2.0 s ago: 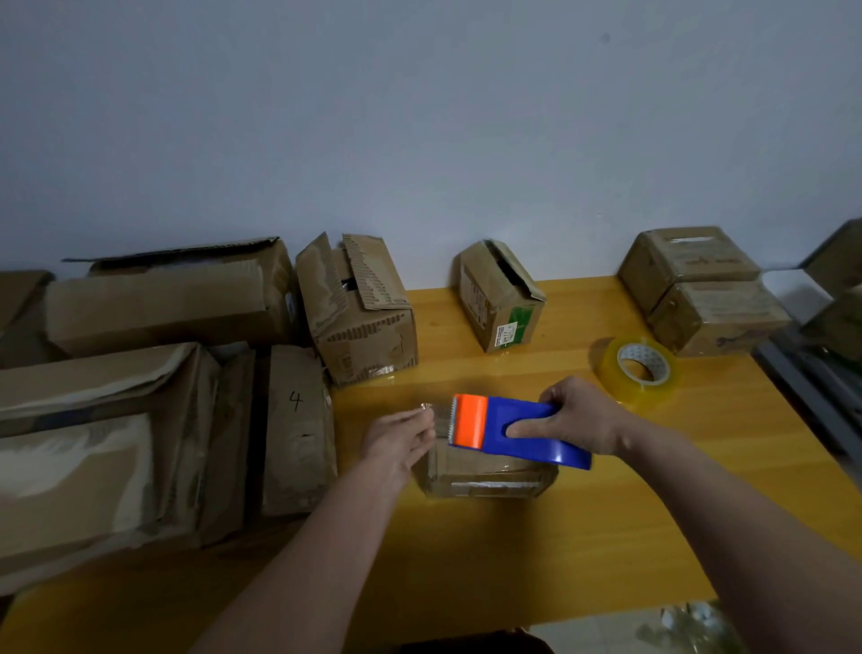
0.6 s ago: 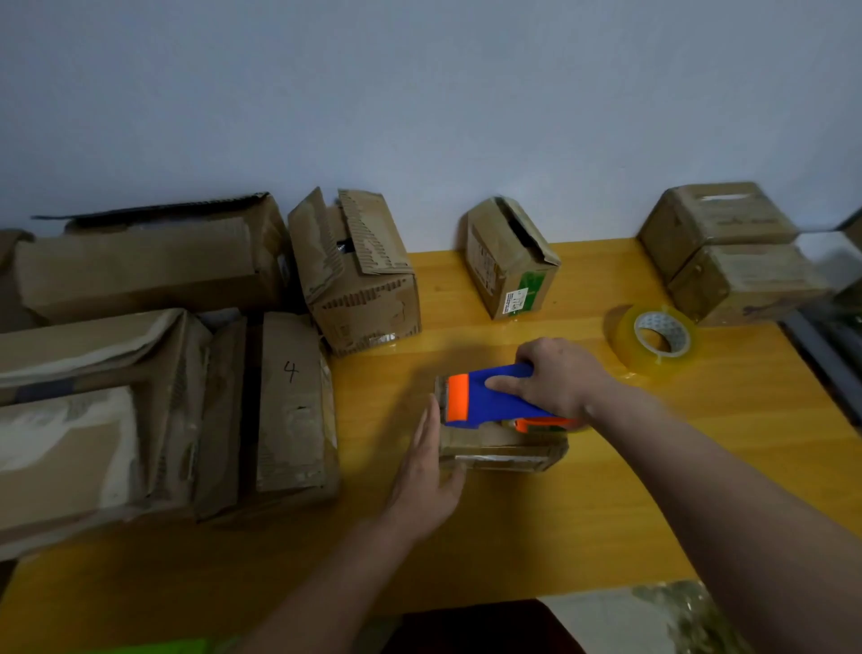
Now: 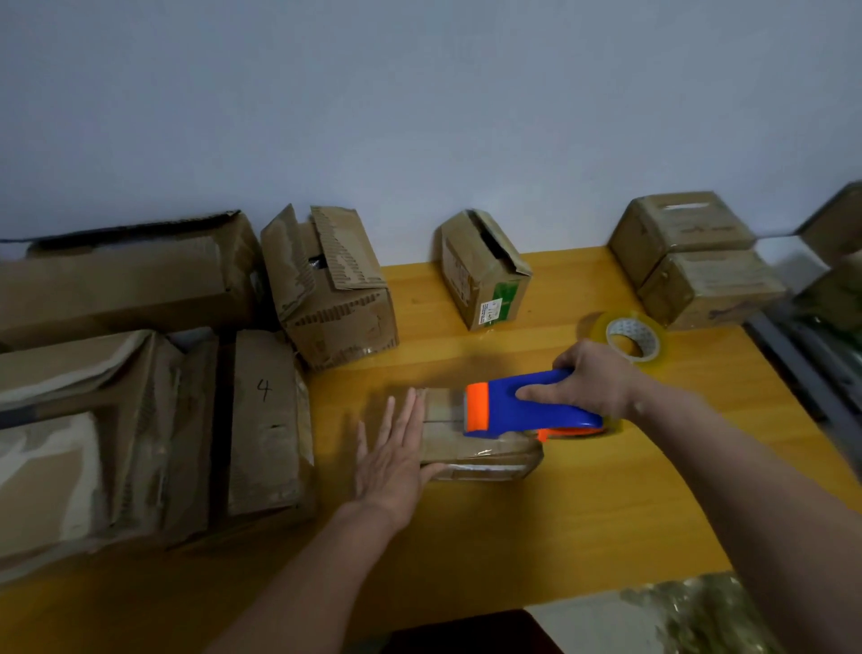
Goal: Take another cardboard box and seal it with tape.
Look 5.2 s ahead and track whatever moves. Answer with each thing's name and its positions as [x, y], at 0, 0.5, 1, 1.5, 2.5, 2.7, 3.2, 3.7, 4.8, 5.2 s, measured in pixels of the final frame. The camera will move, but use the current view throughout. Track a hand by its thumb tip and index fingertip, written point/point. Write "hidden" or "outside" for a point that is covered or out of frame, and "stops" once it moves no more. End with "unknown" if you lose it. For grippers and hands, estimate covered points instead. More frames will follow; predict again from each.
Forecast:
blue and orange tape dispenser: [531, 406] [541, 414] [627, 419] [622, 453] [679, 598] [652, 562] [629, 494] [613, 530] [613, 558] [613, 558]
small brown cardboard box: [474, 442] [488, 444] [497, 427] [506, 392] [507, 454] [509, 461] [497, 454] [514, 478] [508, 505] [501, 475]
left hand: [447, 461]/[419, 389] [494, 478]/[456, 370] [502, 465]/[468, 373] [501, 411]/[519, 367] [509, 443]/[525, 390] [530, 423]/[521, 383] [528, 424]/[517, 378] [506, 464]/[522, 413] [511, 482]/[494, 426] [505, 470]/[489, 436]
right hand: [509, 392]/[549, 393] [522, 405]/[549, 395] [606, 417]/[643, 421] [606, 446]/[614, 465] [637, 519]/[640, 543] [600, 486]/[621, 498] [606, 448]/[629, 455] [551, 451]/[593, 420] [524, 453]/[502, 428] [478, 387]/[464, 363]

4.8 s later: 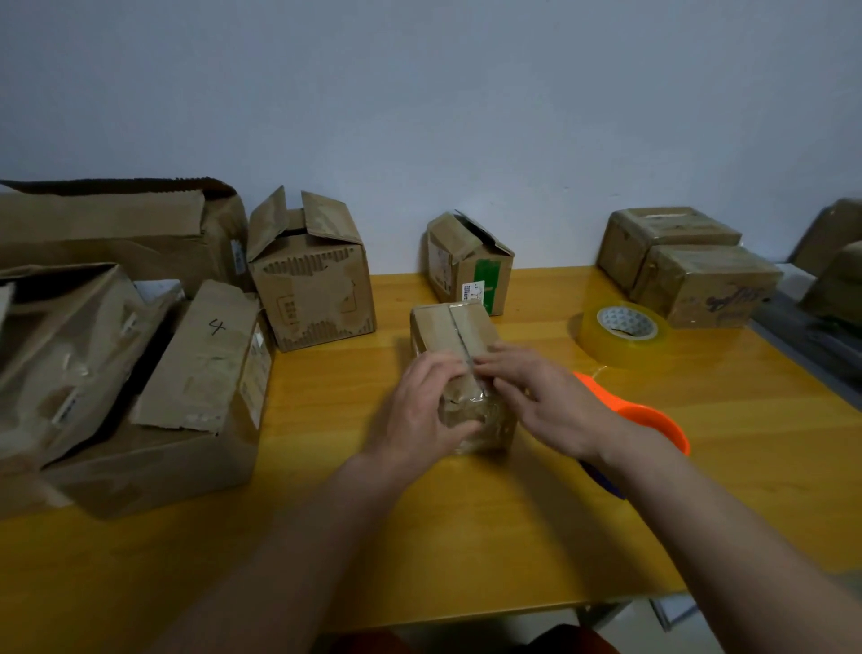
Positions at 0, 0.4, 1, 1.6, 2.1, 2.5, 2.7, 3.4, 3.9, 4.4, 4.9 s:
blue and orange tape dispenser: [633, 430] [633, 430] [633, 430] [645, 431] [675, 410] [627, 448] [630, 456] [666, 497] [654, 426] [606, 397] [609, 394]
small brown cardboard box: [461, 373] [459, 363] [464, 356] [485, 400] [485, 400] [485, 400] [485, 400] [485, 400] [485, 400] [485, 400] [476, 381]
left hand: [486, 434]/[463, 361] [476, 412]/[459, 379] [476, 396]/[462, 369] [544, 440]/[547, 434] [513, 342]/[551, 312] [496, 335]/[537, 349] [497, 345]/[505, 356] [422, 385]/[434, 389] [419, 374]/[423, 368] [412, 389]/[401, 392] [443, 441]/[449, 359]
right hand: [496, 378]/[471, 356] [449, 329]/[436, 314] [444, 296]/[443, 310] [580, 443]/[621, 424] [614, 434]/[638, 439] [575, 447]/[595, 441] [574, 447]/[602, 439] [593, 452]/[606, 440] [585, 406]/[599, 382] [548, 386]/[571, 369] [557, 385]/[577, 370]

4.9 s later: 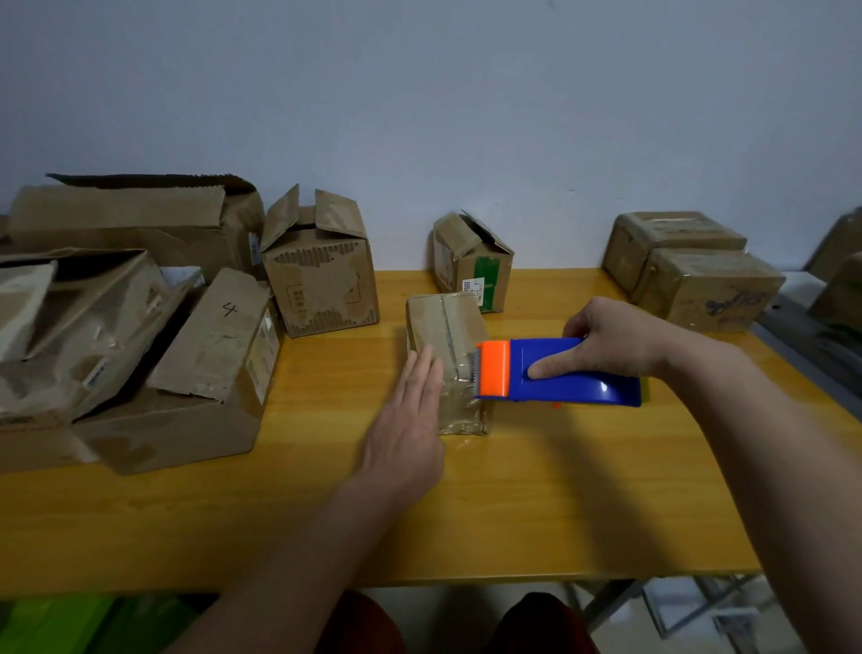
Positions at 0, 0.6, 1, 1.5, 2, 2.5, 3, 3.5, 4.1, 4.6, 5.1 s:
blue and orange tape dispenser: [558, 372] [599, 378] [612, 384] [621, 384] [575, 372] [585, 358] [591, 404] [591, 413] stops
small brown cardboard box: [448, 361] [459, 360] [478, 360] [470, 355] [463, 354] [453, 358] [453, 361] [442, 354] [427, 359] [401, 373] [422, 398]
left hand: [428, 423]/[436, 346] [434, 425]/[433, 346] [463, 379]/[457, 320] [508, 437]/[500, 339] [508, 436]/[506, 339] [506, 427]/[490, 332] [462, 377]/[451, 327] [442, 370]/[446, 336] [437, 417]/[448, 341] [415, 407]/[392, 325] [423, 402]/[380, 322]
right hand: [525, 369]/[552, 359] [581, 377]/[610, 380] [582, 379]/[610, 376] [607, 383]/[629, 385] [540, 368]/[589, 340] [549, 361]/[583, 363] [551, 361]/[563, 370] [484, 323]/[462, 321] [477, 333]/[471, 318] [471, 330]/[477, 309] [496, 327]/[490, 331]

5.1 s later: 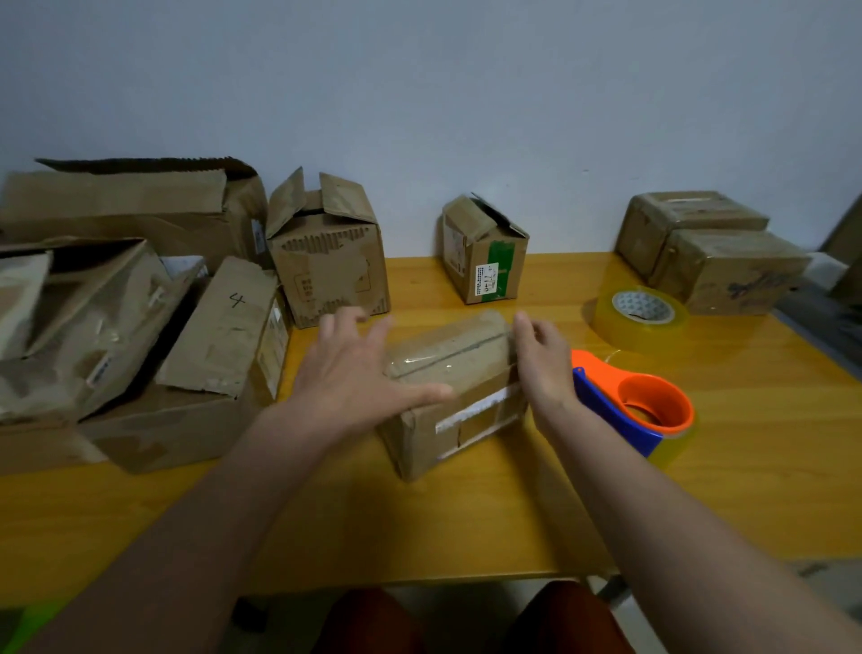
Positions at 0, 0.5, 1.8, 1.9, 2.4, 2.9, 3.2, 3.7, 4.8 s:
blue and orange tape dispenser: [629, 403] [629, 403] [655, 382] [655, 387] [640, 432] [625, 437] [648, 429] [668, 408] [634, 392]
small brown cardboard box: [451, 391] [450, 381] [509, 388] stops
left hand: [453, 394]/[398, 311] [483, 446]/[411, 334] [594, 299]/[623, 296] [581, 305]/[618, 309] [565, 343]/[560, 343] [423, 314]/[429, 313] [416, 339]/[425, 337] [444, 369]/[446, 363] [431, 365]/[378, 343]
right hand: [519, 314]/[511, 318] [489, 339]/[513, 321] [678, 437]/[656, 414] [679, 445]/[657, 421] [630, 457]/[628, 456] [610, 448]/[627, 442] [620, 426]/[645, 434] [635, 414]/[681, 398] [609, 394]/[634, 384]

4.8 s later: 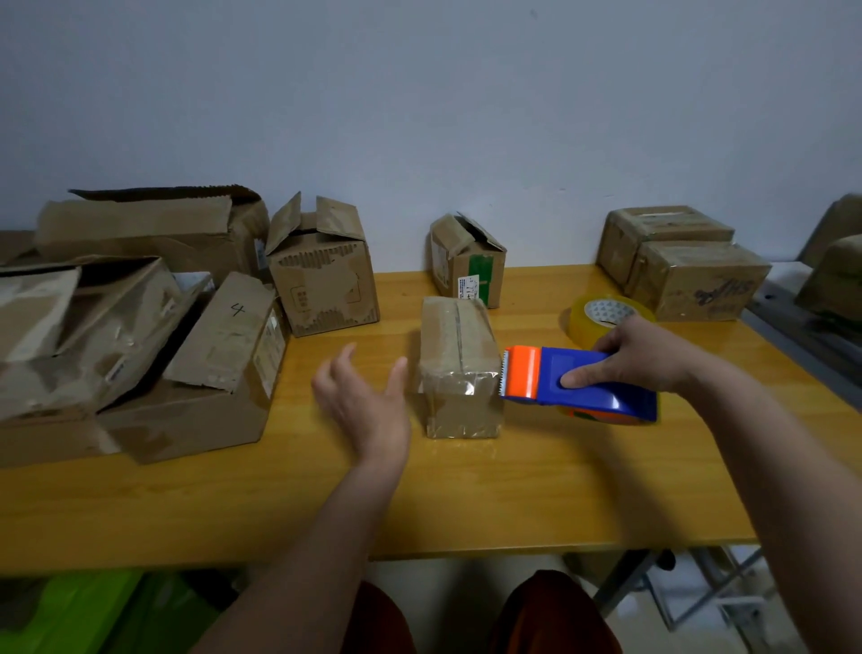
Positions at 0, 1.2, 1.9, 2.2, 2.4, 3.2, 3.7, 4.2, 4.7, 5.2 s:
blue and orange tape dispenser: [579, 383] [579, 370] [575, 400] [601, 410] stops
small brown cardboard box: [459, 367] [461, 357] [454, 366] [449, 365] [444, 362] [461, 366] [450, 358] [437, 365] [422, 356] [434, 366]
left hand: [403, 362]/[357, 344] [494, 415]/[484, 337] [473, 416]/[456, 349] [442, 421]/[436, 343] [408, 421]/[436, 346] [465, 400]/[464, 311] [453, 386]/[439, 307] [391, 329]/[405, 320] [387, 351]/[377, 342] [415, 367]/[410, 357]
right hand: [554, 384]/[581, 377] [572, 368]/[598, 349] [565, 398]/[607, 391] [486, 348]/[481, 329] [502, 316]/[470, 320] [519, 301]/[500, 303] [480, 347]/[496, 318] [517, 326]/[502, 322] [441, 347]/[453, 336] [465, 358]/[465, 345]

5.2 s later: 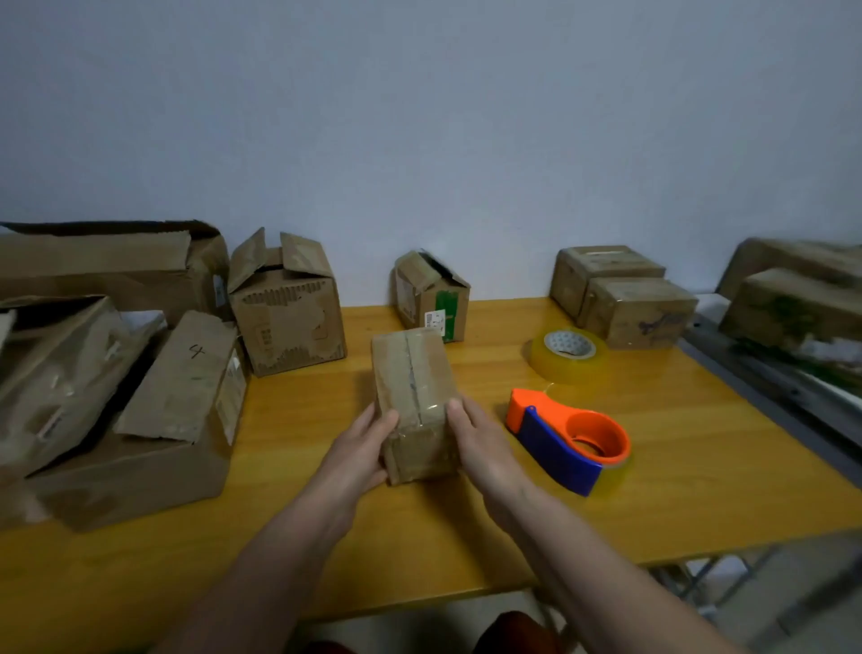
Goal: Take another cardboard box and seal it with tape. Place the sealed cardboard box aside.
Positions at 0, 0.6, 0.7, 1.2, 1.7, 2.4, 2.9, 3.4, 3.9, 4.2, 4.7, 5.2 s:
blue and orange tape dispenser: [568, 438] [568, 438] [568, 438] [568, 438] [568, 438] [568, 438] [568, 438] [568, 438] [568, 438] [568, 438] [583, 431] [557, 395]
small brown cardboard box: [415, 403] [572, 257] [571, 243] [550, 286] stops
cardboard box with green tape and white labels: [431, 295] [431, 295] [431, 295] [431, 295] [431, 295] [433, 297] [411, 330] [411, 405] [417, 419] [410, 425] [417, 417] [418, 417]
left hand: [396, 406]/[388, 394] [559, 253]/[539, 226] [560, 243]/[543, 210] [538, 291]/[544, 283] [532, 299]/[536, 278] [389, 359]/[389, 348] [403, 344]/[373, 289] [447, 413]/[409, 335] [454, 424]/[413, 355] [450, 418]/[423, 358] [459, 408]/[447, 363] [468, 409]/[467, 363]
right hand: [447, 394]/[444, 381] [621, 251]/[594, 252] [616, 239]/[592, 244] [564, 304]/[563, 271] [587, 299]/[573, 261] [452, 274]/[466, 261] [439, 305]/[425, 301] [461, 343]/[448, 336] [475, 374]/[472, 347] [473, 379]/[463, 354] [522, 387]/[533, 380] [565, 407]/[583, 416]

